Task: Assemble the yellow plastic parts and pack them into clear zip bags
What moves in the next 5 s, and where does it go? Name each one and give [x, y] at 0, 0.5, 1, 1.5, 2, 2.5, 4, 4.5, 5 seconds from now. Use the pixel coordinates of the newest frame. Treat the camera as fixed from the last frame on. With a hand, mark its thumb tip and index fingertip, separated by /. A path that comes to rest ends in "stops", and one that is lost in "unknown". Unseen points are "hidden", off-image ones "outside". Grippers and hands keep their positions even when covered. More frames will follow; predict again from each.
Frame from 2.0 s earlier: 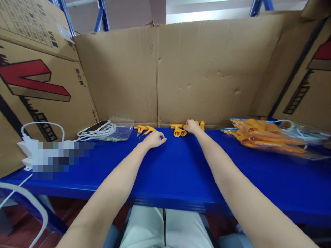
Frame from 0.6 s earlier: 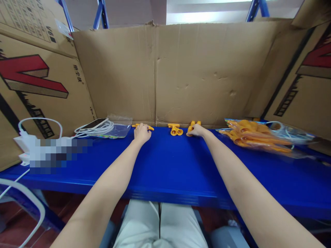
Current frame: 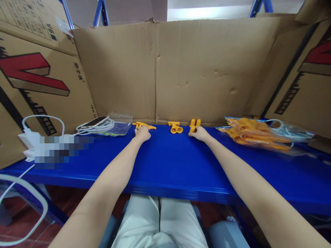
yellow T-shaped corkscrew handle: [150, 127] [153, 133] [156, 135] [159, 134] [159, 133] stops
yellow corkscrew sleeve: [192, 130] [192, 130] [191, 130] [187, 127] [182, 130] [181, 131] [176, 131] stops
left hand: [147, 133]/[151, 131] [150, 133]/[153, 131] [153, 135]/[153, 134] [158, 137]/[158, 136] [159, 137]/[158, 135] [160, 136]/[159, 134] [160, 136]/[161, 133] stops
right hand: [189, 134]/[192, 133] [189, 134]/[192, 131] [190, 134]/[190, 131] [190, 129]/[187, 125] [185, 134]/[182, 128] [183, 135]/[180, 128] [176, 133]/[177, 130] [179, 133]/[179, 130] [180, 124]/[179, 137]

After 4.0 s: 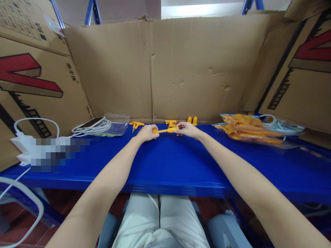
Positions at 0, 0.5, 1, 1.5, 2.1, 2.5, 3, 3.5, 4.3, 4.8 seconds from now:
right hand: [173, 131]/[173, 128] [175, 132]/[176, 128] [176, 123]/[176, 135] [176, 130]/[175, 130] [175, 131]/[175, 129] [176, 126]/[177, 131] [176, 124]/[176, 133] [175, 128]/[174, 130] [175, 125]/[176, 132] [175, 125]/[176, 131]

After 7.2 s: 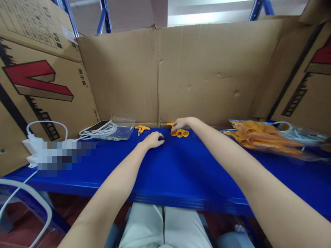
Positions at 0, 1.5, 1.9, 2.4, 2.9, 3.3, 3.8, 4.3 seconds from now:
yellow T-shaped corkscrew handle: [143, 129] [143, 129] [143, 129] [143, 129] [143, 129] [143, 128] [149, 131] [160, 137]
yellow corkscrew sleeve: hidden [195, 128] [193, 129] [196, 129] [199, 132] stops
left hand: [163, 141]/[164, 138] [163, 141]/[164, 139] [163, 141]/[164, 139] [164, 141]/[164, 139] [150, 135]/[148, 131] [149, 136]/[146, 133] [152, 136]/[152, 136] [161, 136]/[161, 137]
right hand: [172, 131]/[172, 128] [195, 126]/[195, 123] [191, 129]/[193, 127] [191, 134]/[195, 134] [194, 137]/[198, 136] stops

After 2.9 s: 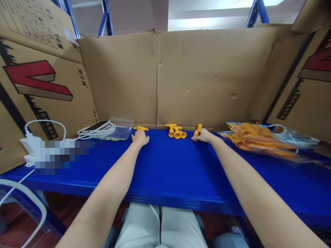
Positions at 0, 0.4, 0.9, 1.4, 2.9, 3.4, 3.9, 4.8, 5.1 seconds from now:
yellow T-shaped corkscrew handle: [142, 128] [142, 129] [147, 131] [158, 138] [161, 138] [162, 138] stops
yellow corkscrew sleeve: [197, 134] [197, 135] [197, 135] [196, 135] [185, 137] [182, 137] [179, 136] stops
left hand: [148, 136]/[146, 131] [147, 136]/[144, 134] [150, 136]/[151, 136] [159, 137]/[159, 138] [158, 141]/[159, 138] [160, 140]/[162, 138] stops
right hand: [192, 138]/[196, 138] [192, 139]/[196, 139] [192, 140]/[196, 139] [191, 140]/[195, 139] [188, 141]/[187, 135] [183, 141]/[183, 135] [180, 141]/[180, 134] [182, 134]/[183, 137] [181, 131]/[182, 139]

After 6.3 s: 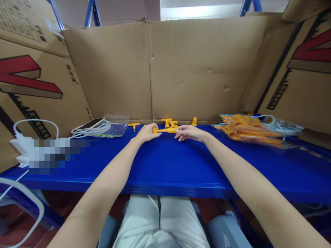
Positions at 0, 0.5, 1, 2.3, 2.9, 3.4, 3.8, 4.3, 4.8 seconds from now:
right hand: [175, 131]/[175, 131] [176, 124]/[175, 134] [176, 127]/[177, 132] [176, 129]/[175, 129] [178, 124]/[176, 132] [176, 132]/[174, 127] [175, 131]/[174, 130] [176, 128]/[174, 131] [175, 133]/[173, 130]

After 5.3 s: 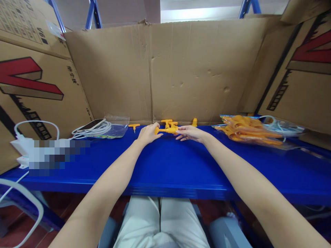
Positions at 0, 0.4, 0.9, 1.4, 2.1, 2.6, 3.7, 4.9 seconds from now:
yellow T-shaped corkscrew handle: [158, 130] [160, 130] [161, 115] [158, 122] stops
yellow corkscrew sleeve: [171, 130] [171, 125] [167, 114] [160, 126] [161, 128] stops
yellow T-shaped corkscrew handle: [134, 126] [134, 126] [134, 126] [134, 126] [134, 126] [134, 126] [134, 126] [145, 134]
yellow corkscrew sleeve: [194, 122] [194, 122] [194, 122] [194, 122] [194, 122] [194, 122] [195, 124] [181, 124]
left hand: [162, 135]/[159, 128] [161, 135]/[161, 125] [153, 133]/[152, 132] [154, 134]/[153, 134] [154, 134]/[153, 135] [155, 135]/[154, 135] [143, 133]/[140, 132] [141, 135]/[144, 132]
right hand: [175, 132]/[173, 131] [176, 126]/[176, 122] [164, 118]/[165, 112] [162, 128]/[158, 124] [164, 132]/[162, 130] [190, 116]/[190, 116] [192, 129]/[191, 127] [184, 129]/[184, 123]

